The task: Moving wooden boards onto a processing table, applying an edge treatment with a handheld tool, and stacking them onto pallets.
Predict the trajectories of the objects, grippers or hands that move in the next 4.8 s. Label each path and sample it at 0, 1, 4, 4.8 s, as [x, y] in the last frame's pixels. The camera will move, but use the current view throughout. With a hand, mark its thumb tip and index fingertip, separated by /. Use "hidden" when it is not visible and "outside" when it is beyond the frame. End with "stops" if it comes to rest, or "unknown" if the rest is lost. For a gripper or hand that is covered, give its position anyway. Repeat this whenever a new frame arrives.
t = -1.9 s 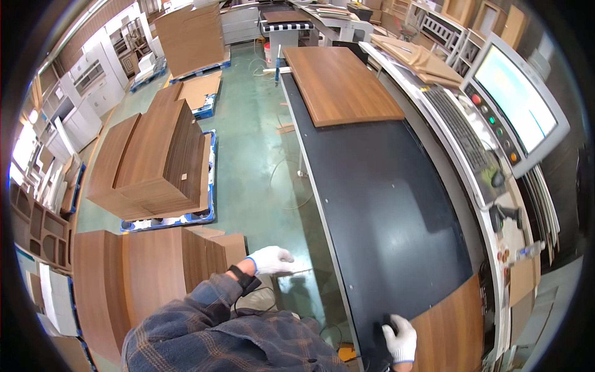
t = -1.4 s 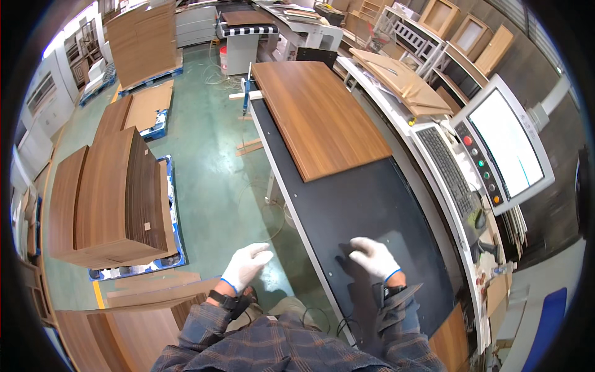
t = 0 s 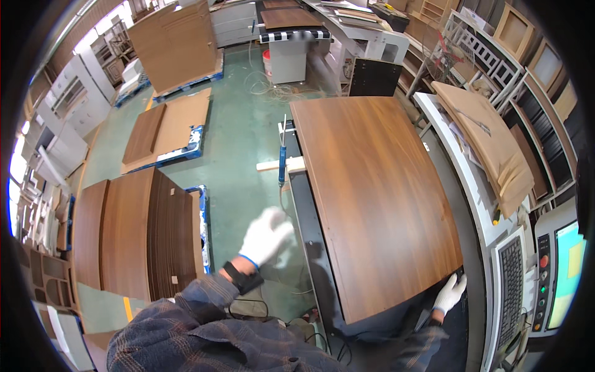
blue air blow gun: [283, 158] [335, 120] [301, 178] hidden
left hand: [291, 226]/[280, 212] [222, 177]/[228, 181] [193, 206]/[196, 209] [201, 139]/[203, 142]
right hand: [456, 275]/[465, 275] [319, 118]/[331, 117] [275, 166]/[284, 160] [228, 110]/[239, 116]

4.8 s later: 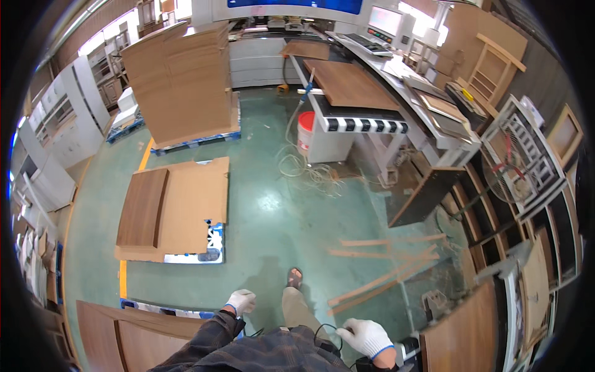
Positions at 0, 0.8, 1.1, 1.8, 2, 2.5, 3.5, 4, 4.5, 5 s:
walnut wood-grain board: [306, 49] [306, 49] [306, 49] [306, 49] [306, 49] [302, 55] [311, 58] [344, 113] [350, 100] [343, 87]
left hand: [251, 295]/[254, 297] [225, 270]/[223, 273] [209, 201]/[210, 202] [255, 76]/[255, 80] [266, 62]/[262, 64] [281, 55]/[284, 59] [288, 51]/[292, 54] [295, 65]/[294, 68] [315, 70]/[315, 68] [321, 71]/[319, 71]
right hand: [339, 332]/[348, 332] [280, 148]/[283, 151] [272, 92]/[275, 93] [284, 70]/[287, 72] [286, 65]/[289, 68] [288, 65]/[290, 69] [316, 61]/[314, 62] [358, 104]/[359, 111] [368, 125]/[374, 136] [361, 110]/[368, 119]

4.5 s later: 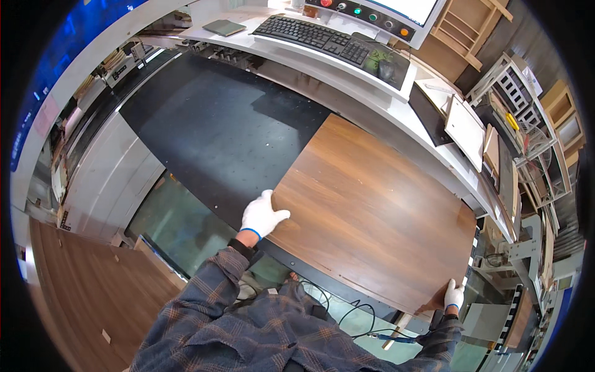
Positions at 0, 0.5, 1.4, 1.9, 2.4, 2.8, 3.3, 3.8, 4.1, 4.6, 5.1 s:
walnut wood-grain board: [377, 212] [362, 218] hidden hidden hidden hidden [360, 190] stops
walnut wood-grain board: [52, 317] [52, 317] [52, 317] hidden [58, 302] [56, 275] [84, 187] [142, 117] [155, 100] [151, 86] [167, 77]
left hand: [288, 213]/[268, 191] [305, 207]/[291, 199] [146, 294]/[149, 289] [138, 298]/[141, 294] [129, 286]/[135, 283] [97, 306]/[91, 293] [60, 244]/[61, 234] [108, 146]/[109, 139] [124, 122]/[128, 118] [131, 128]/[134, 112] [148, 115]/[152, 100]
right hand: [453, 279]/[460, 285] [437, 260]/[445, 263] outside/[89, 370] [83, 349]/[78, 353] [78, 322]/[80, 323] [52, 219]/[55, 214] [156, 98]/[155, 103] [232, 100]/[234, 101] [234, 93]/[238, 93] [165, 137]/[175, 121] [175, 138]/[184, 118]

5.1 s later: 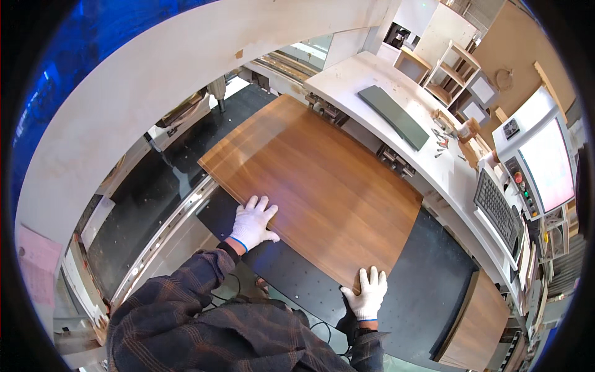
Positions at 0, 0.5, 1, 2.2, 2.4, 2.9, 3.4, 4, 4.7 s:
walnut wood-grain board: [479, 324] [479, 324] [479, 324] [479, 324] [479, 324] [479, 324] [479, 324] [480, 341] [480, 343]
walnut wood-grain board: [316, 186] [284, 179] [289, 189] [323, 181] [319, 179] [366, 214] stops
left hand: [275, 240]/[274, 208] [248, 215]/[248, 184] [251, 211]/[252, 181] [236, 210]/[241, 180] [234, 210]/[239, 180] [308, 267]/[316, 251] [394, 368]/[400, 359] [447, 326]/[441, 325] [432, 339]/[434, 334]
right hand: [345, 292]/[363, 272] [318, 269]/[334, 249] [321, 266]/[335, 246] [312, 266]/[331, 247] [311, 266]/[329, 246] [339, 350]/[346, 344] outside outside outside

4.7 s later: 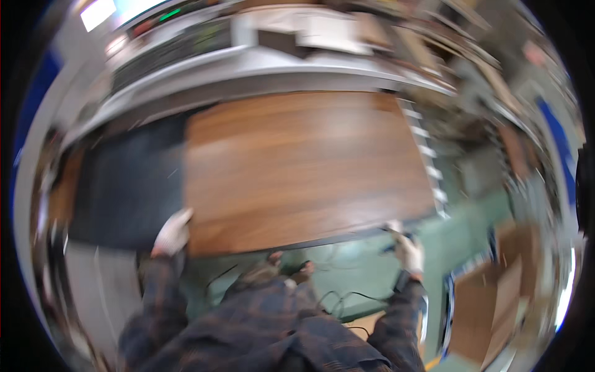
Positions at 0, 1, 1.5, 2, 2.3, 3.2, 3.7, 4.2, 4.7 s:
walnut wood-grain board: [311, 167] [264, 162] [270, 151] [264, 152] [264, 152] [267, 159] [298, 154] [326, 121] [337, 114]
blue air blow gun: [400, 242] [197, 217] [180, 183] [198, 73] [204, 69] [271, 218] [451, 223] [444, 133] [421, 87]
left hand: [191, 214]/[197, 207] [173, 167]/[197, 177] [194, 166]/[200, 171] [191, 161]/[197, 163] [190, 159]/[195, 162] [183, 159]/[192, 158] [180, 157]/[180, 163] [159, 151]/[159, 160] [157, 156]/[156, 165]
right hand: [402, 237]/[401, 238] [221, 227]/[231, 216] [205, 188]/[212, 178] [209, 75]/[213, 65] [216, 67]/[220, 59] [316, 233]/[322, 235] [451, 245]/[462, 242] [448, 152]/[457, 151] [426, 103]/[434, 103]

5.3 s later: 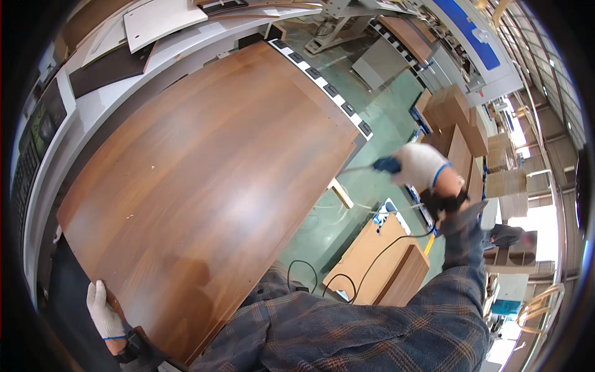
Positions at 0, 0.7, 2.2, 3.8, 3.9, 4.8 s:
walnut wood-grain board: [218, 191] [226, 184] [264, 141] hidden hidden hidden
blue air blow gun: [387, 166] [342, 195] [310, 197] hidden hidden hidden
left hand: [98, 277]/[103, 286] [127, 240]/[122, 248] [243, 325]/[241, 324] [397, 111]/[394, 112] [401, 107]/[399, 110] [427, 72]/[424, 73]
right hand: [394, 183]/[394, 173] [347, 204]/[345, 197] [371, 184]/[369, 184] [440, 120]/[438, 122] [442, 115]/[439, 116] [437, 55]/[435, 54]

